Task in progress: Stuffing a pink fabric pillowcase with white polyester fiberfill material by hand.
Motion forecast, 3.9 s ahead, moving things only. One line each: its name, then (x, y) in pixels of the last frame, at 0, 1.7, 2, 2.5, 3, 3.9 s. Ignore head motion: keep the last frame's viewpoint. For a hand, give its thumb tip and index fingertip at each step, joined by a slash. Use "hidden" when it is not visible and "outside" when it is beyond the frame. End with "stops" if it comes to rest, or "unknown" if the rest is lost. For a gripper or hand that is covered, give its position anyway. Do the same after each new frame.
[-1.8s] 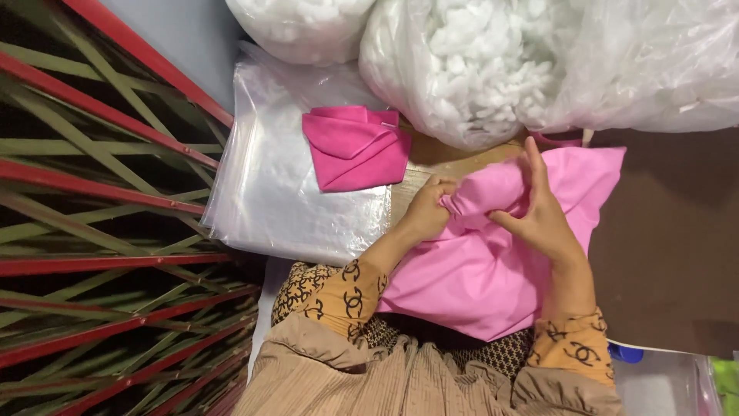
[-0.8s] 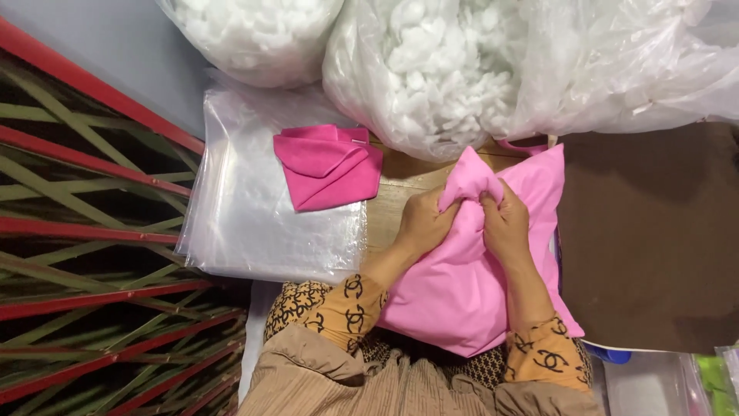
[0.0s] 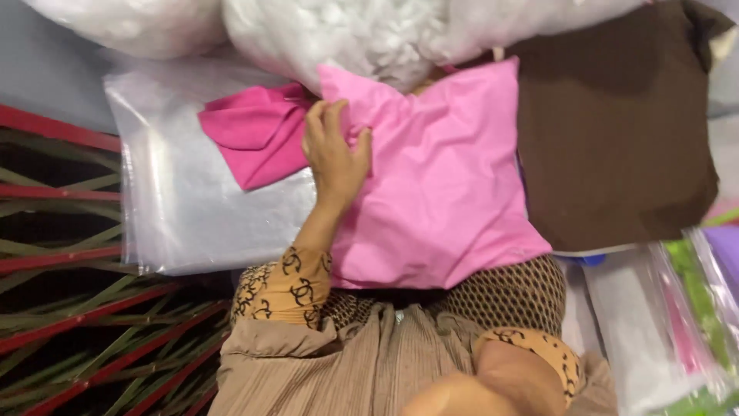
light pink stuffed pillowcase: (430, 183) (499, 190) (461, 207) (434, 173) (425, 196) (419, 171)
right hand: (451, 220)/(478, 179) (602, 146)/(581, 114) (654, 103)/(638, 72) (561, 246)/(533, 212) (424, 197)/(429, 168) (427, 123)/(440, 91)

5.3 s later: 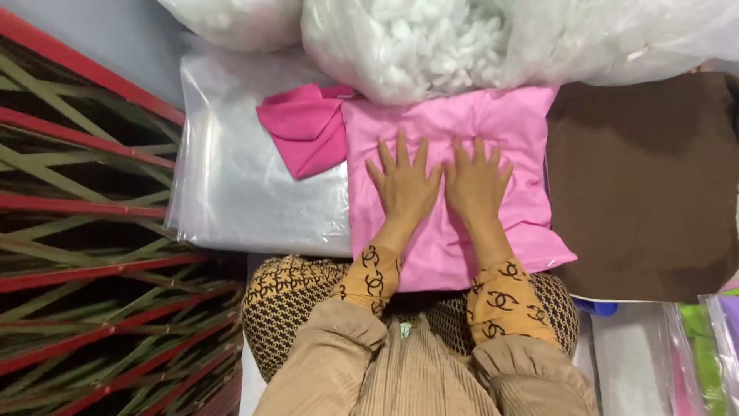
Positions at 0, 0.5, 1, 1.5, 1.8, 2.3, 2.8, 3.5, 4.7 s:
left hand: (440, 172)/(426, 146) (447, 147)/(441, 114) (438, 179)/(426, 150) (429, 207)/(419, 178) (422, 198)/(411, 173) (414, 144)/(399, 114) (465, 145)/(461, 120) (468, 142)/(466, 113) (440, 159)/(425, 131)
right hand: (448, 168)/(458, 141) (460, 129)/(474, 99) (450, 171)/(471, 142) (441, 197)/(456, 169) (429, 204)/(430, 181) (427, 153)/(431, 124) (473, 131)/(480, 105) (475, 135)/(487, 103) (454, 152)/(469, 126)

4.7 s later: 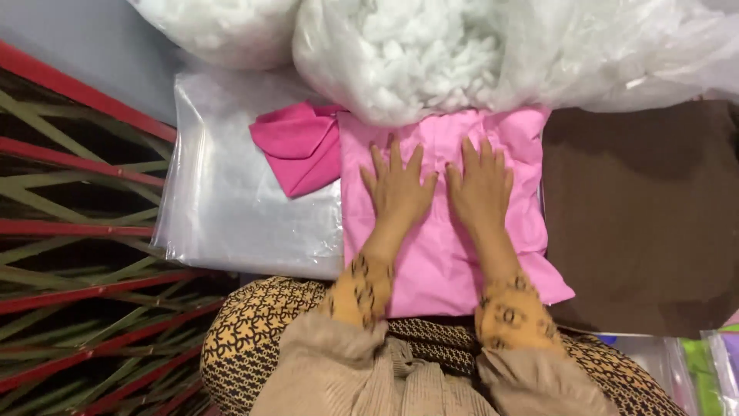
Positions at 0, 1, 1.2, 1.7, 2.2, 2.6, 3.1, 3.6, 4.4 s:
light pink stuffed pillowcase: (443, 213) (455, 208) (459, 211) (453, 209) (440, 214) (443, 205) (454, 206) (527, 174) (473, 250)
left hand: (435, 179)/(420, 151) (435, 213)/(421, 188) (425, 178)/(414, 147) (405, 154)/(388, 144) (425, 191)/(407, 159) (439, 233)/(427, 206) (444, 298)/(449, 256) (330, 129)/(334, 118) (355, 177)/(358, 168)
right hand: (448, 172)/(463, 146) (437, 209)/(444, 187) (436, 182)/(443, 153) (432, 157)/(437, 132) (464, 170)/(473, 146) (459, 238)/(463, 214) (500, 281)/(488, 255) outside (591, 202)/(593, 189)

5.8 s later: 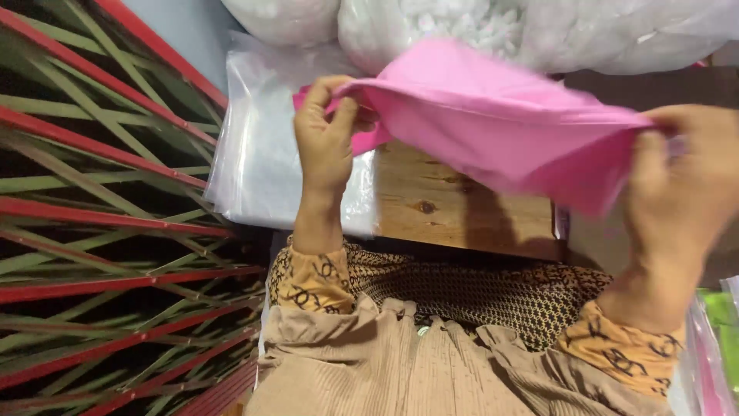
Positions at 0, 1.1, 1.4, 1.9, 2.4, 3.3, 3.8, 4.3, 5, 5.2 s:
light pink stuffed pillowcase: (497, 121) (551, 157) (621, 126) (631, 152) (589, 132) (449, 188) (450, 184) (450, 183) (452, 169) (450, 172)
left hand: (357, 95)/(360, 87) (514, 160)/(509, 118) (574, 257)/(544, 170) (389, 120)/(396, 81) (365, 138)/(360, 123) (428, 191)/(414, 161) (448, 154)/(438, 123) (473, 136)/(471, 107) (414, 150)/(399, 123) (390, 136)/(374, 117)
right hand: (648, 141)/(650, 126) (621, 70)/(593, 97) outside outside outside (449, 183)/(459, 157) (456, 137)/(469, 108) (480, 114)/(507, 92) (427, 150)/(429, 123) (417, 133)/(418, 115)

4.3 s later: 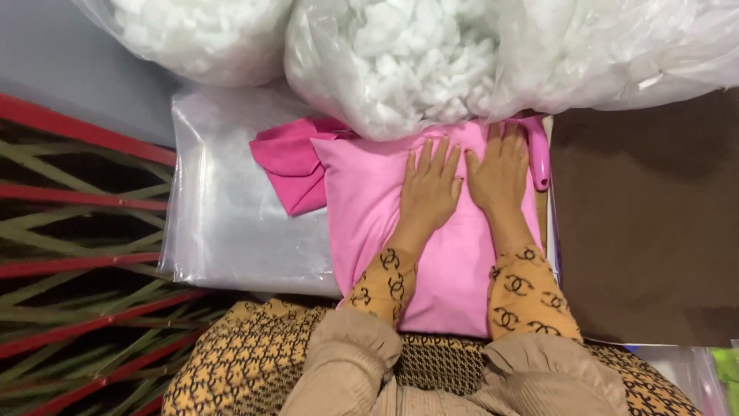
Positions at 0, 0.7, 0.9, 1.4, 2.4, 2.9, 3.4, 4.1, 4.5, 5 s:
light pink stuffed pillowcase: (436, 229) (437, 219) (435, 223) (446, 222) (435, 230) (441, 212) (436, 221) (445, 228) (449, 240) (485, 251)
left hand: (460, 179)/(457, 147) (394, 198)/(377, 168) (368, 181)/(349, 162) (378, 176)/(371, 171) (406, 181)/(386, 154) (445, 176)/(438, 148) (428, 227)/(416, 194) (463, 325)/(456, 284) (430, 276)/(439, 266) (313, 216)/(320, 210)
right hand: (467, 153)/(496, 128) (408, 199)/(410, 167) (396, 180)/(397, 159) (395, 171)/(391, 136) (440, 175)/(448, 154) (468, 158)/(487, 126) (442, 222)/(456, 192) (496, 326)/(475, 277) (526, 310)/(516, 292) (658, 246)/(664, 231)

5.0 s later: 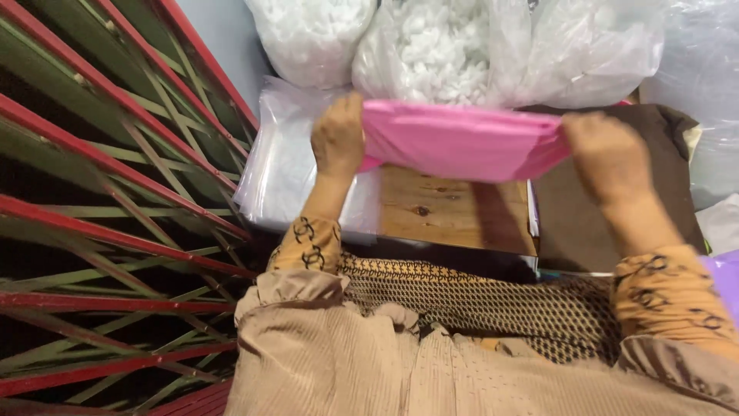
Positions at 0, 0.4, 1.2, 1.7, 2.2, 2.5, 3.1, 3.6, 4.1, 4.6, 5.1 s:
light pink stuffed pillowcase: (464, 139) (506, 111) (510, 137) (511, 129) (497, 107) (445, 164) (432, 176) (437, 167) (444, 165) (435, 172) (442, 156)
left hand: (349, 115)/(354, 108) (350, 81)/(359, 66) (340, 88)/(339, 83) (326, 88)/(327, 80) (322, 113)/(323, 101) (371, 198)/(370, 196) (426, 167)/(412, 146) (427, 138)/(411, 115) (443, 171)/(439, 149) (456, 257)/(455, 210) (373, 159)/(378, 155)
right hand: (576, 134)/(575, 118) (638, 104)/(639, 69) (671, 106)/(663, 107) (683, 101)/(661, 92) (691, 145)/(667, 128) (527, 186)/(524, 184) (439, 157)/(447, 142) (444, 129)/(457, 106) (452, 171)/(456, 147) (475, 213)/(472, 211) (481, 146)/(486, 141)

